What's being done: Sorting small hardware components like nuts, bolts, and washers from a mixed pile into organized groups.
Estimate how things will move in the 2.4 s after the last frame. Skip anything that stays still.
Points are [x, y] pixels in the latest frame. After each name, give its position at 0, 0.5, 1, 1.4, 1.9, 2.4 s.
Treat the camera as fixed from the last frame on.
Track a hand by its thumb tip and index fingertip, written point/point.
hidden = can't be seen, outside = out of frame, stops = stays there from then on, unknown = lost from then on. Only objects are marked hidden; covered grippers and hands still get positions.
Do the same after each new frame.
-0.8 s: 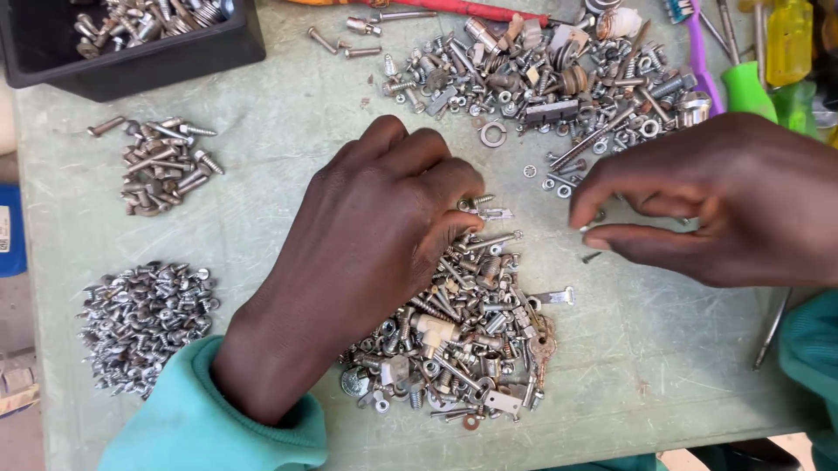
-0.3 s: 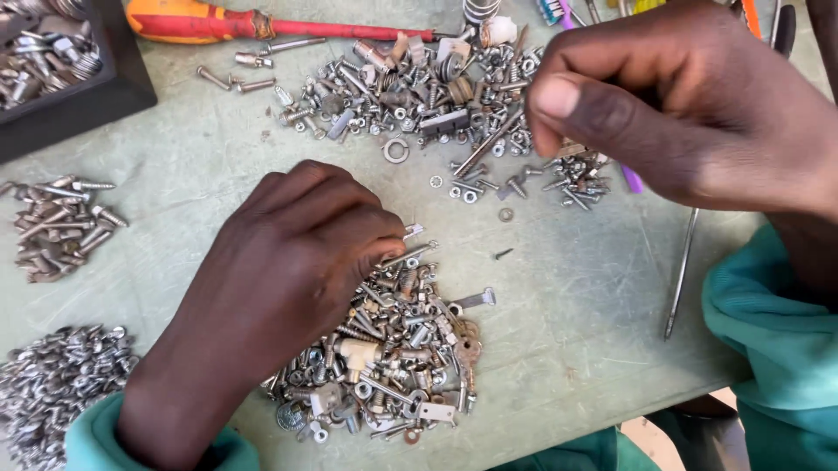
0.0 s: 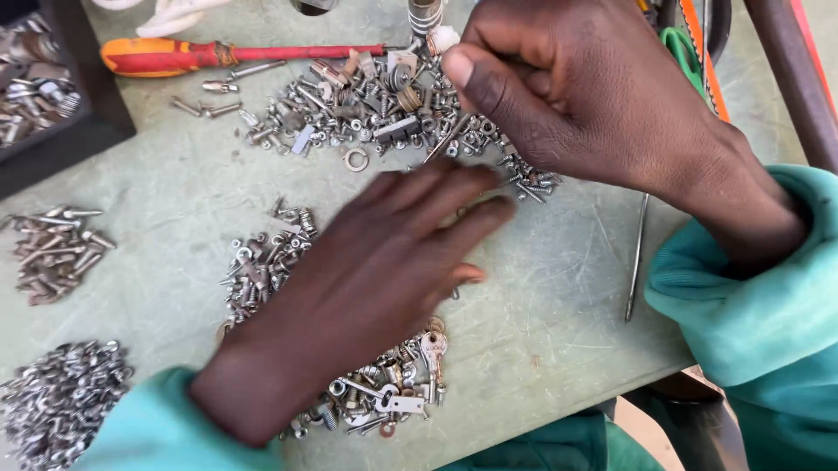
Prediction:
small silver fastener: hidden hidden hidden [388, 222] [355, 224] [363, 231]
left hand: [482, 286]/[512, 210] [438, 246]/[454, 206] [452, 246]/[488, 224] [390, 232]/[386, 224] [367, 229]/[363, 205] [373, 232]/[372, 222]
right hand: [449, 62]/[521, 104] [469, 72]/[527, 102] [457, 107]/[504, 120] [528, 180]/[500, 182] [534, 173]/[511, 170] [501, 180]/[500, 162]

